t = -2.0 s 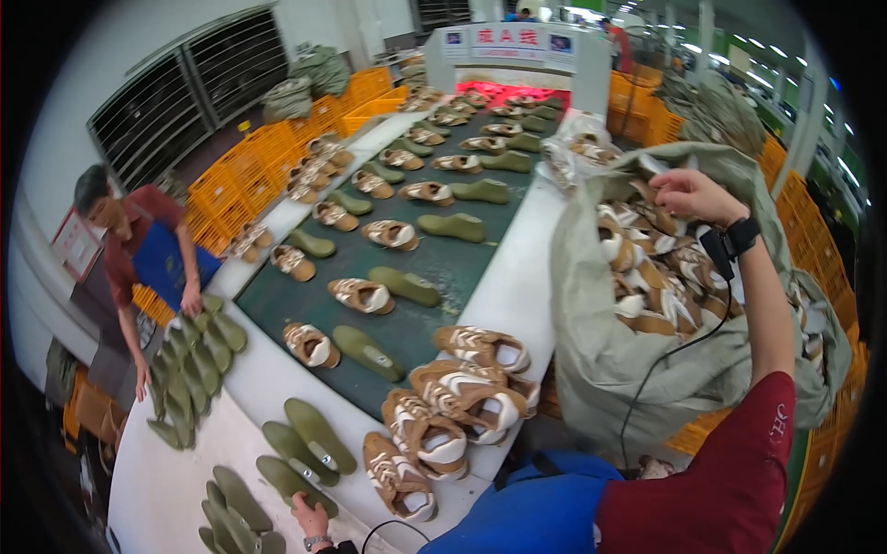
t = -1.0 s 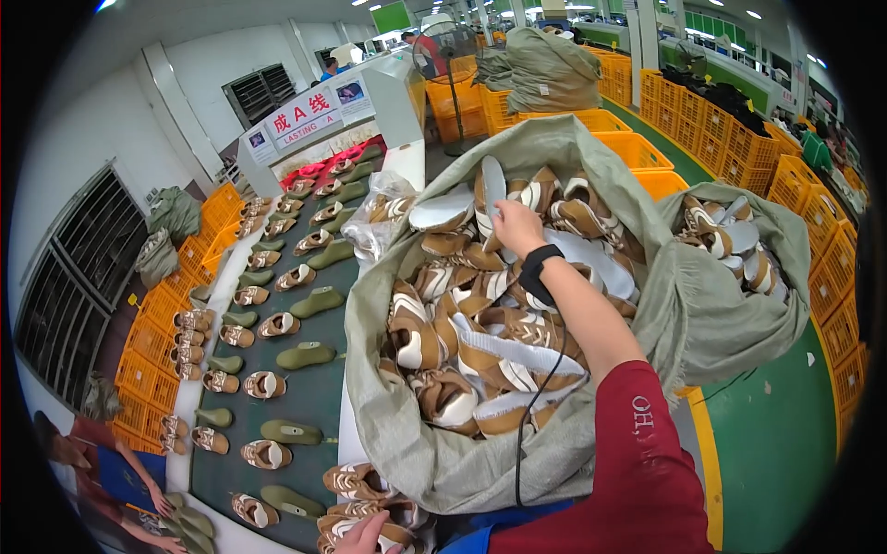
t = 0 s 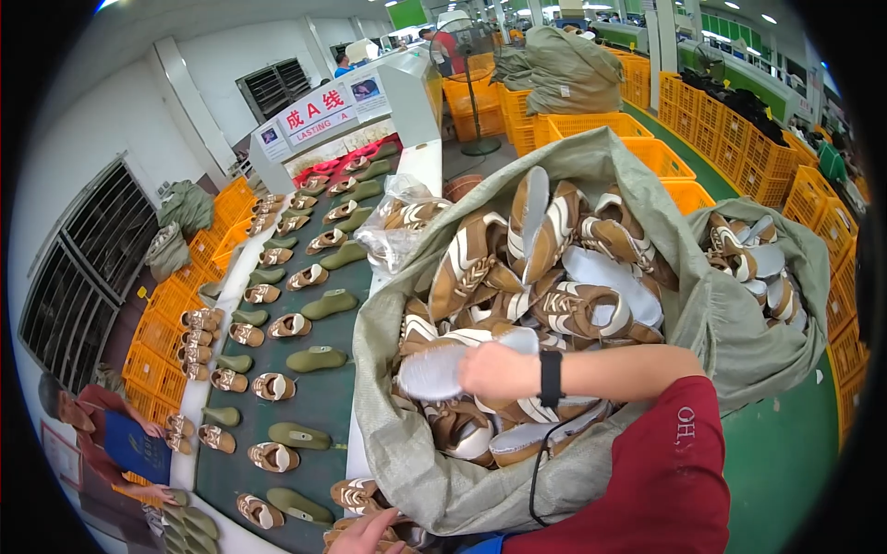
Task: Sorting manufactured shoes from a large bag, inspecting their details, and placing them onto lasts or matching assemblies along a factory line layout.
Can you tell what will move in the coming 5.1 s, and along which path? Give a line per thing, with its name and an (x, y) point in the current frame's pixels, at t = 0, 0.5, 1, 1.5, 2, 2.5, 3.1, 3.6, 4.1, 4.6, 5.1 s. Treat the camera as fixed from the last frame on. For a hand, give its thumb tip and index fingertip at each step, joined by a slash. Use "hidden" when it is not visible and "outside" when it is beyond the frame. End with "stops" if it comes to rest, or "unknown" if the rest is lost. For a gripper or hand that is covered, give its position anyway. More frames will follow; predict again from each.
brown sneaker upper with white stripes: (450, 368) (474, 343) (479, 338) (484, 333) (496, 298) (496, 310) (503, 318) (502, 352) (520, 365) stops
brown sneaker upper with white stripes: (466, 263) (454, 273) (409, 361) (411, 461) (416, 428) (474, 421) (474, 424) (466, 383) (499, 385) (499, 385) (473, 431)
left hand: (400, 547)/(392, 514) (407, 546)/(398, 514) (413, 552)/(406, 518) (437, 486)/(418, 456) (447, 487)/(434, 470) (471, 495)/(469, 455) (474, 494)/(472, 461) (463, 457)/(454, 427) (527, 475)/(538, 442) (528, 463)/(536, 426) (417, 459)/(430, 432)
right hand: (474, 380)/(478, 372) (449, 261)/(458, 257) (463, 370)/(457, 368) (523, 347)/(514, 313) (538, 317)/(546, 293) (529, 423)/(508, 366) (588, 311)/(581, 302) (544, 362)/(533, 337) (562, 376)/(559, 365) (603, 510)/(585, 498) (605, 339)/(596, 333)

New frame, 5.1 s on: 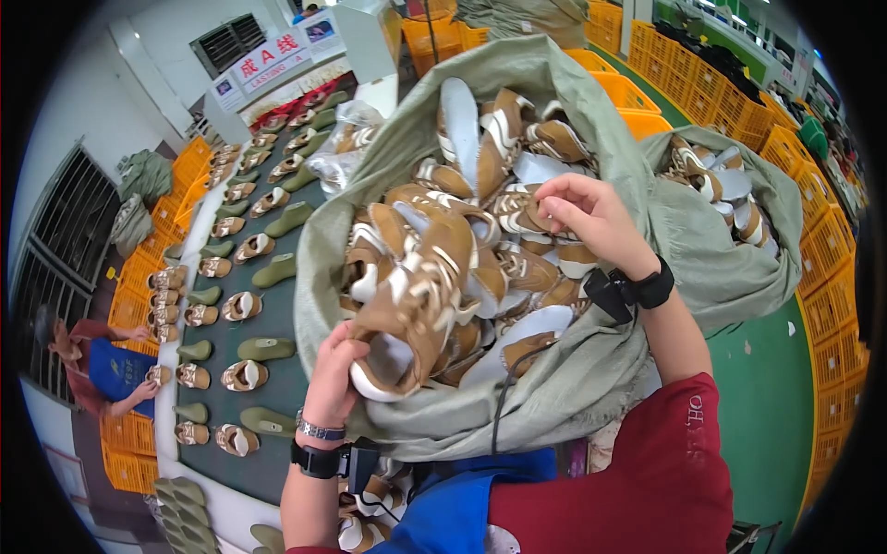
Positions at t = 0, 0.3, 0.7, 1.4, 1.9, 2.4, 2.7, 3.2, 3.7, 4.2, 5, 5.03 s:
brown sneaker upper with white stripes: (468, 260) (468, 260) (468, 260) (468, 260) (463, 263) (491, 376) stops
brown sneaker upper with white stripes: (416, 305) (402, 297) (410, 311) (414, 320) (399, 326) (407, 323) (399, 328) (404, 342) (407, 362) stops
brown sneaker upper with white stripes: hidden hidden hidden hidden hidden hidden hidden (560, 230) (425, 228) (353, 388) (344, 408) (343, 407)
brown sneaker upper with white stripes: hidden hidden hidden hidden hidden (563, 207) (563, 207) (563, 207) (563, 207) (551, 183) (525, 181) (528, 196)
brown sneaker upper with white stripes: hidden hidden hidden hidden (437, 153) (423, 185) stops
left hand: (366, 350)/(379, 323) (375, 344)/(376, 325) (417, 381)/(392, 341) (425, 420)/(418, 372) (406, 411)/(396, 377) (416, 406)/(387, 360) (418, 412)/(387, 366) (420, 416)/(388, 371) (406, 414)/(369, 369) (332, 435)/(327, 397) (322, 454)/(321, 416) (322, 454)/(321, 416)
right hand: (547, 209)/(537, 206) (521, 191)/(507, 191) (488, 203)/(473, 198) (393, 194)/(386, 165) (492, 309)/(478, 294) (554, 232)/(568, 226) (539, 292)/(540, 272) (600, 208)/(610, 194) (512, 267)/(518, 259) (560, 223)/(564, 206) (602, 119)/(591, 115) (599, 112)/(587, 110)

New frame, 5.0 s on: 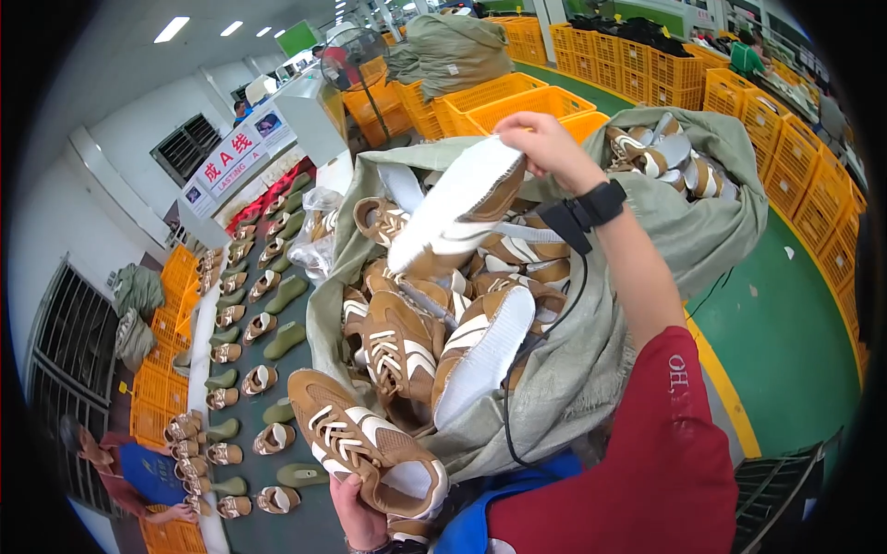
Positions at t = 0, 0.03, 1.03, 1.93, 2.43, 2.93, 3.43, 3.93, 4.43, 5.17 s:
brown sneaker upper with white stripes: (366, 443) (366, 443) (366, 456) (375, 459) (374, 462) (378, 460) (375, 467) (377, 468) (380, 462) (370, 468)
brown sneaker upper with white stripes: (457, 205) (463, 215) (433, 262) stops
brown sneaker upper with white stripes: hidden hidden hidden (426, 208) (422, 312) stops
brown sneaker upper with white stripes: hidden hidden hidden hidden hidden hidden hidden (516, 235) (511, 228) (416, 320)
left hand: (350, 478)/(344, 447) (350, 478)/(344, 447) (356, 490)/(349, 462) (364, 495)/(353, 463) (363, 494)/(356, 470) (364, 488)/(361, 469) (363, 497)/(358, 477) (364, 501)/(353, 472) (365, 508)/(354, 476) (359, 511)/(346, 481)
right hand: (500, 133)/(495, 134) (495, 129)/(490, 131) (458, 258)/(451, 234) (492, 169)/(484, 171) (540, 209)/(537, 204) (536, 219)/(551, 211) (541, 203)/(550, 200) (533, 227)/(537, 228) (588, 245)/(584, 183) (454, 309)/(450, 298)

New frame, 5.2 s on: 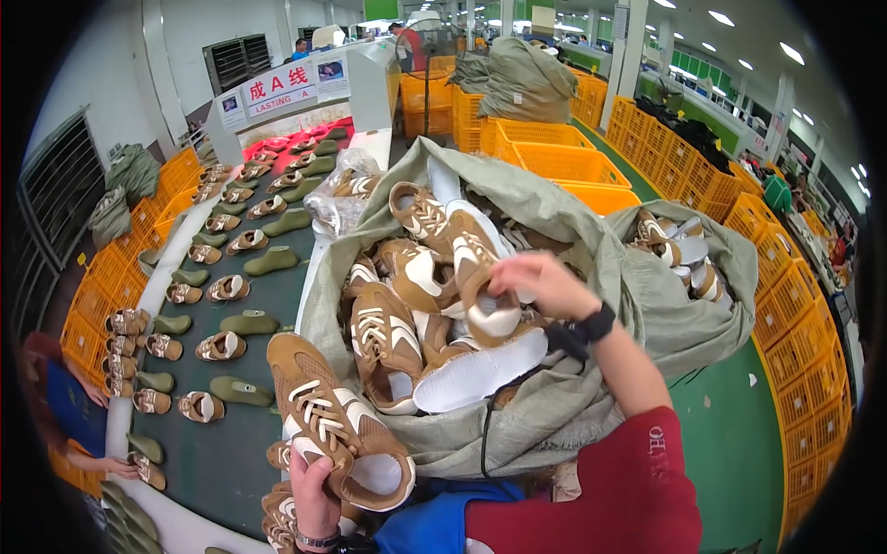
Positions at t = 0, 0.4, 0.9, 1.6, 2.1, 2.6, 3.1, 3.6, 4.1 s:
brown sneaker upper with white stripes: (337, 421) (343, 416) (347, 415) (302, 406) (322, 421) (236, 412) (204, 419) (214, 427) (218, 463)
brown sneaker upper with white stripes: (481, 277) (535, 272) (535, 272) (535, 272) (535, 272) (535, 272) (535, 272) (535, 272) hidden
brown sneaker upper with white stripes: hidden hidden (521, 193) (432, 304) (374, 388) (193, 433) (248, 408) (256, 422) (263, 458)
left hand: (323, 461)/(315, 423) (326, 451)/(317, 420) (329, 449)/(323, 419) (277, 460)/(284, 411) (290, 448)/(303, 413) (246, 447)/(245, 440) (244, 442)/(246, 432) (248, 453)/(268, 441) (264, 493)/(267, 476)
right hand: (502, 288)/(494, 280) (546, 256)/(559, 240) (585, 167)/(574, 165) (441, 211)/(432, 216) (298, 287)/(304, 304) (505, 268)/(513, 283) (539, 244)/(547, 234) (565, 224)/(568, 212) (550, 248)/(534, 253)

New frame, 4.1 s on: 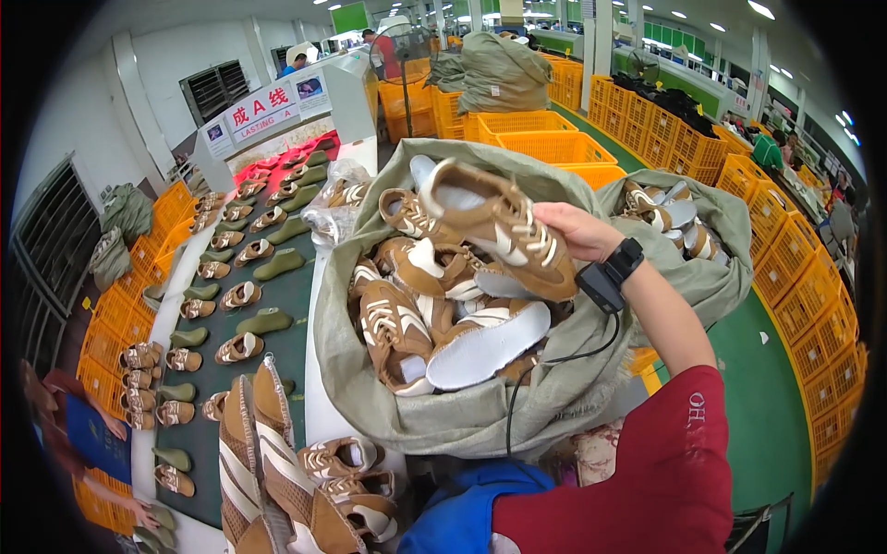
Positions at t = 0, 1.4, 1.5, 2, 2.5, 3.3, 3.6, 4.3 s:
brown sneaker upper with white stripes: (488, 345) (488, 345) (488, 345) (488, 345) (563, 304) (508, 376) stops
brown sneaker upper with white stripes: (247, 468) (340, 492) (337, 486) (315, 490) (311, 494) (308, 494) (307, 495) (293, 504)
brown sneaker upper with white stripes: (291, 457) (356, 492) (352, 484) (335, 486) (329, 488) (324, 487) (321, 490) (309, 498)
brown sneaker upper with white stripes: (499, 229) (319, 513) (320, 512) (292, 520) (291, 524) (296, 525) (296, 530) (291, 537)
brown sneaker upper with white stripes: hidden (524, 384) (524, 384) (535, 374) (467, 276) (507, 253) (407, 278) (439, 306)
left hand: (295, 492)/(296, 474) (349, 548)/(325, 516) (340, 545)/(326, 512) (316, 534)/(299, 504) (310, 544)/(298, 519) outside/(289, 529) outside/(289, 532) outside/(293, 543)
right hand: (531, 215)/(518, 222) outside/(408, 549) outside/(397, 552) (561, 410)/(572, 402) (582, 322)/(582, 311) (533, 238)/(512, 239) (465, 296)/(449, 276) (472, 290)/(473, 292)

